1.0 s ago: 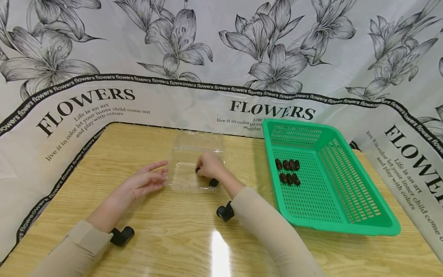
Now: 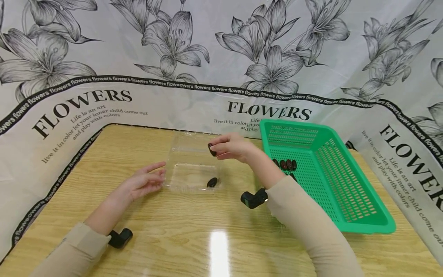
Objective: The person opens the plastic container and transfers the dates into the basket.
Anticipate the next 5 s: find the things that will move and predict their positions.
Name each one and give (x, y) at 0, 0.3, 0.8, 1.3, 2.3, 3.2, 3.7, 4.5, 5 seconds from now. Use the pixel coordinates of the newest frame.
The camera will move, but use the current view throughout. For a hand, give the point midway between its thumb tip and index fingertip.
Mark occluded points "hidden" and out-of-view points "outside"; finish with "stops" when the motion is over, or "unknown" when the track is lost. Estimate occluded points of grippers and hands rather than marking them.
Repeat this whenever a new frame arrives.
dark brown date: (212, 149) (230, 144) (262, 141) (286, 146) (298, 168) (301, 178) stops
right hand: (218, 147) (237, 141) (267, 138) (292, 143) (302, 164) (304, 176) (304, 174) (276, 142) (236, 149)

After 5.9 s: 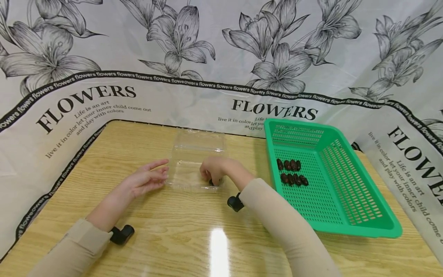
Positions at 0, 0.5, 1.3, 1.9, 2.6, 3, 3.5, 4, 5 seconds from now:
dark brown date: (213, 182) (204, 177) (201, 175) (200, 175) (203, 164) (210, 152) (254, 140) (298, 149) (315, 173)
right hand: (219, 181) (210, 177) (209, 175) (208, 175) (206, 163) (213, 151) (257, 137) (299, 144) (316, 170)

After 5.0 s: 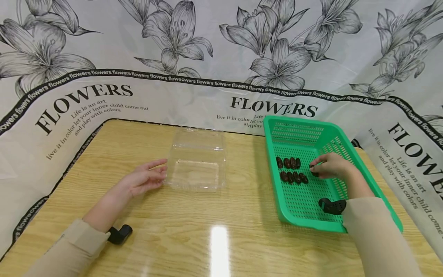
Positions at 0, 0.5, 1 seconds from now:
right hand: (315, 168) (319, 176) (318, 177)

